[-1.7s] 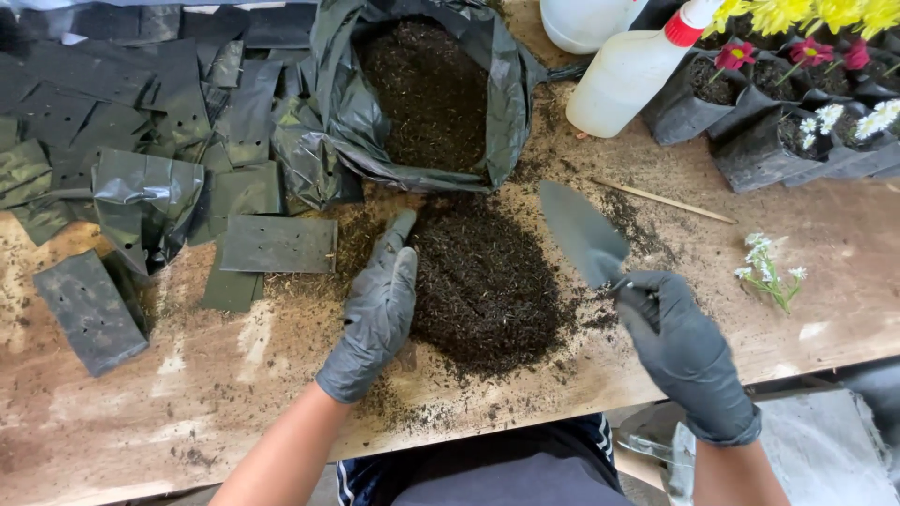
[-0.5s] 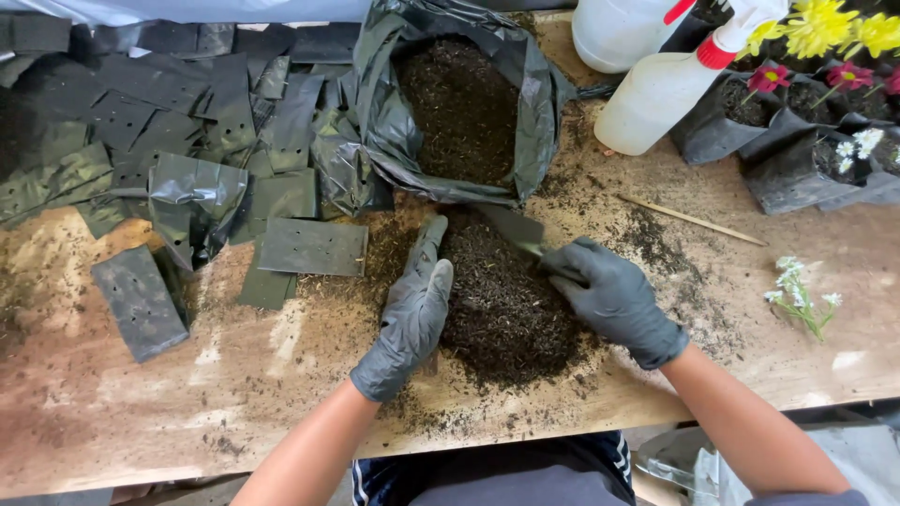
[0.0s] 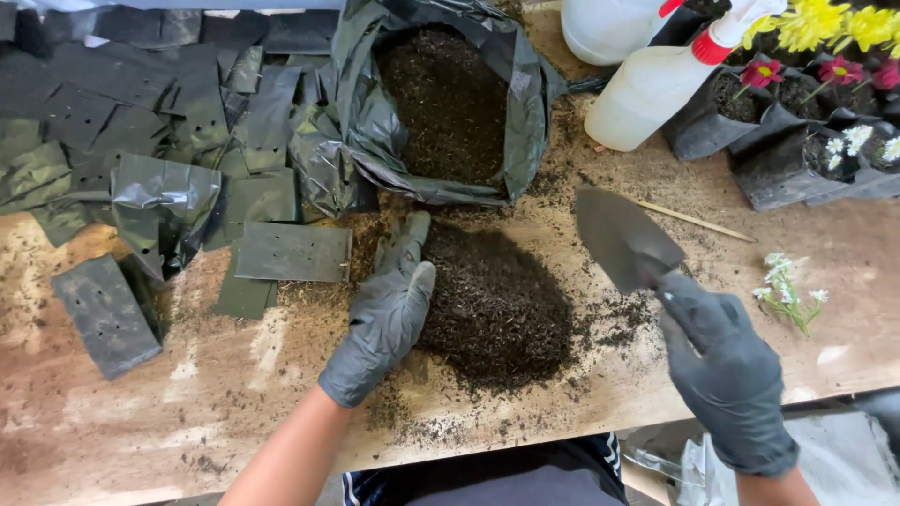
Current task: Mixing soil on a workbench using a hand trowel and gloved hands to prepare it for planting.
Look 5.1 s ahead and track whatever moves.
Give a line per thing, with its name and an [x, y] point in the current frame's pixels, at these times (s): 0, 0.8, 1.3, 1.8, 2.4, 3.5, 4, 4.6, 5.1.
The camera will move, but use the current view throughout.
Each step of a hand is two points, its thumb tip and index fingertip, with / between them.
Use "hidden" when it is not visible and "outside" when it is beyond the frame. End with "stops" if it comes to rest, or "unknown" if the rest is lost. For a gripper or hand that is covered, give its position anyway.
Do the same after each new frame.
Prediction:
dark metal hand trowel: [651, 267] [567, 283] [552, 313] [534, 329] [553, 260] [578, 253] [601, 399] [525, 410] [557, 292]
pile of dark potting soil: [489, 305] [490, 302] [476, 303] [478, 310] [482, 311] [481, 316] [482, 317] [475, 297] [470, 289]
left hand: [430, 267]/[421, 216] [391, 257]/[406, 214] [390, 257]/[406, 212] [374, 248]/[394, 207] [387, 253]/[401, 210] [414, 259]/[414, 213] [459, 279]/[457, 228] [377, 243]/[407, 202] [378, 232]/[417, 207]
right hand: [659, 321]/[669, 283] [586, 326]/[594, 293] [579, 348]/[575, 344] [586, 352]/[574, 350] [594, 281]/[594, 271] [614, 296]/[607, 266] [651, 381]/[616, 375] [586, 379]/[526, 385] [603, 314]/[567, 301]

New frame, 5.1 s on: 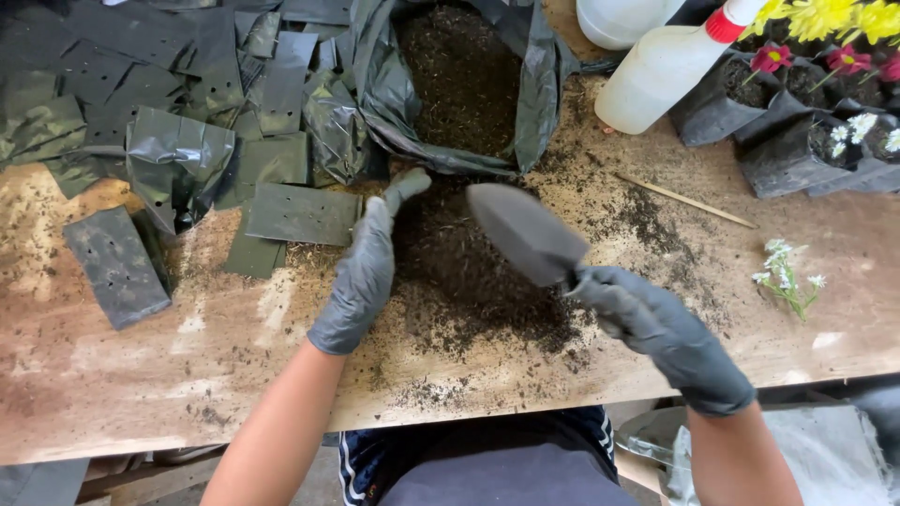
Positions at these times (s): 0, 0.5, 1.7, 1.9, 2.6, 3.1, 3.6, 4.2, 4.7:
dark metal hand trowel: [560, 267] [555, 265] [519, 262] [540, 265] [667, 241] stops
pile of dark potting soil: [475, 260] [489, 262] [477, 260] [479, 263] [504, 261] [494, 271] [504, 264] [492, 267] [484, 267]
left hand: [389, 198]/[426, 180] [446, 239]/[444, 200] [394, 217]/[406, 180] [426, 228]/[427, 191] [487, 344]/[469, 203] [480, 311]/[471, 227] [485, 256]/[474, 208] [469, 337]/[457, 206] [462, 278]/[453, 224]
right hand: [604, 290]/[569, 279] [571, 328]/[575, 288] [537, 318]/[533, 285] [558, 321]/[556, 288] [533, 343]/[546, 218] [489, 300]/[494, 195] [507, 270]/[501, 211] [513, 327]/[502, 192] [481, 289]/[488, 196]

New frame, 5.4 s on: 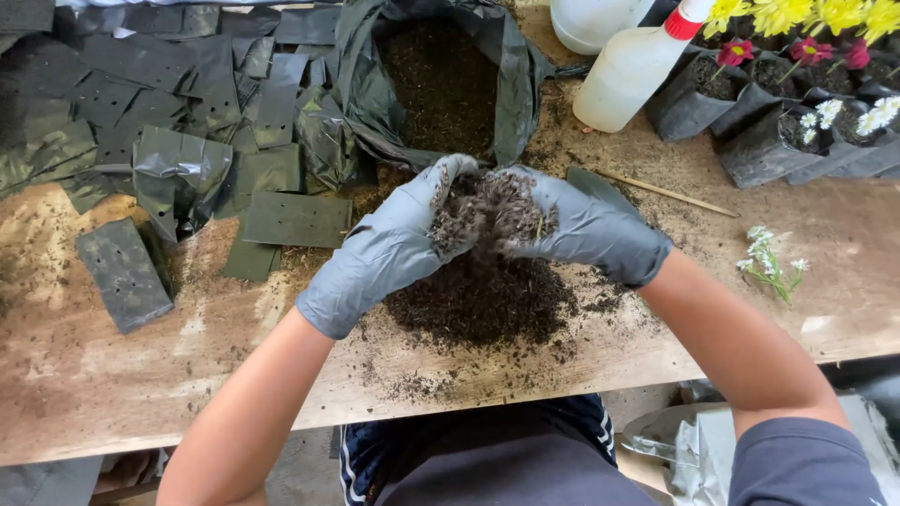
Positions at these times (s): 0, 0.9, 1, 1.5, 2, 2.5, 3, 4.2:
pile of dark potting soil: [484, 253] [478, 269] [479, 264] [488, 250] [477, 261] [475, 269] [485, 259] [470, 292]
left hand: [482, 228]/[483, 168] [465, 274]/[463, 217] [461, 266]/[460, 212] [474, 247]/[477, 153] [467, 321]/[443, 196] [464, 299]/[458, 215] [441, 259]/[461, 206] [552, 157]/[523, 114]
right hand: [495, 244]/[483, 172] [473, 273]/[484, 211] [472, 269]/[478, 215] [491, 237]/[475, 179] [525, 338]/[468, 202] [468, 281]/[463, 204] [488, 255]/[468, 209] [537, 141]/[496, 141]

